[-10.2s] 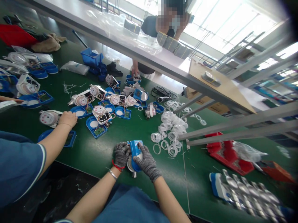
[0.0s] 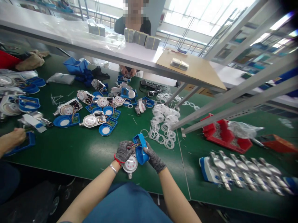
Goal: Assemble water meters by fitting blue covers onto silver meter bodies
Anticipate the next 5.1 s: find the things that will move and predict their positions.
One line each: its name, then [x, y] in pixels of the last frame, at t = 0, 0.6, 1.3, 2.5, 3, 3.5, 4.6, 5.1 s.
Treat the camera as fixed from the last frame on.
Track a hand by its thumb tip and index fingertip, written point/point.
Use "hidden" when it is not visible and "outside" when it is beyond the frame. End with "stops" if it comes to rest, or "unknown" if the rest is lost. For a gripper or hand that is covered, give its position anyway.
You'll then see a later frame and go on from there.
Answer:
silver meter body: [130, 161] [128, 160] [126, 161] [126, 158] [130, 154] [137, 151] [168, 174] [178, 175]
blue meter cover: [141, 149] [136, 154] [130, 155] [127, 153] [130, 153] [136, 150] [163, 169] [169, 182]
left hand: [134, 149]/[132, 144] [127, 151]/[130, 148] [124, 147]/[125, 146] [123, 152]/[121, 146] [124, 157]/[119, 144] [131, 146]/[129, 132] unknown
right hand: [145, 148]/[141, 139] [134, 155]/[137, 143] [128, 157]/[134, 144] [124, 161]/[130, 148] [137, 145]/[136, 142] [146, 160]/[150, 137] [151, 160]/[150, 154] [184, 177]/[171, 174]

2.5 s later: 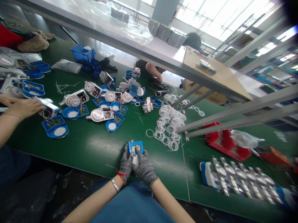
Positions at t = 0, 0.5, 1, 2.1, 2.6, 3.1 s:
silver meter body: [135, 157] [144, 156] [162, 156] [190, 182] [190, 181] hidden
blue meter cover: [136, 152] [144, 154] [162, 155] [186, 178] [181, 187] hidden
left hand: [133, 151]/[129, 144] [138, 158]/[131, 144] [159, 152]/[149, 135] unknown
right hand: [132, 161]/[138, 147] [153, 147]/[149, 143] [176, 168]/[174, 143] [176, 167]/[171, 160] [196, 183]/[181, 178] unknown

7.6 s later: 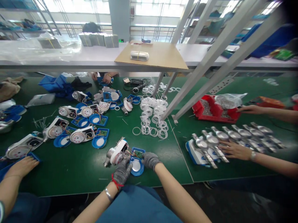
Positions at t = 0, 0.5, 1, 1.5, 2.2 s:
silver meter body: hidden [120, 147] [116, 150] [118, 150] [125, 155]
white plastic ring: hidden hidden [141, 136] [133, 142] hidden
right hand: [141, 159]/[142, 156] [130, 146]/[131, 145] [140, 135]/[140, 134] [137, 142]/[136, 142] [133, 144]/[132, 144]

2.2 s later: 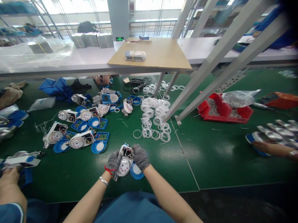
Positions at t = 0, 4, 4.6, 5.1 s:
blue meter cover: [137, 169] [137, 153] [138, 151] [128, 156]
right hand: [133, 149]/[132, 149] [134, 157]/[134, 157] [141, 152]/[139, 151] [131, 154]/[130, 145]

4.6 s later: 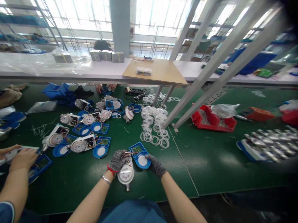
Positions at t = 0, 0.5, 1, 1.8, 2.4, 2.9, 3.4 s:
silver meter body: [126, 170] [127, 171] [125, 171] [122, 173] [121, 173] [120, 170] [118, 170]
blue meter cover: [141, 155] [133, 158] [131, 161] [127, 162] [123, 165] [120, 164] [118, 165]
left hand: [130, 158]/[128, 153] [125, 159]/[123, 153] [123, 164]/[121, 155] [117, 164]/[119, 161] [117, 163]/[117, 161] [115, 165]/[115, 159] unknown
right hand: [144, 156]/[141, 155] [137, 156]/[135, 149] [131, 160]/[131, 151] [125, 163]/[128, 153] [121, 168]/[125, 154] [117, 176]/[121, 158] [119, 175]/[118, 163]

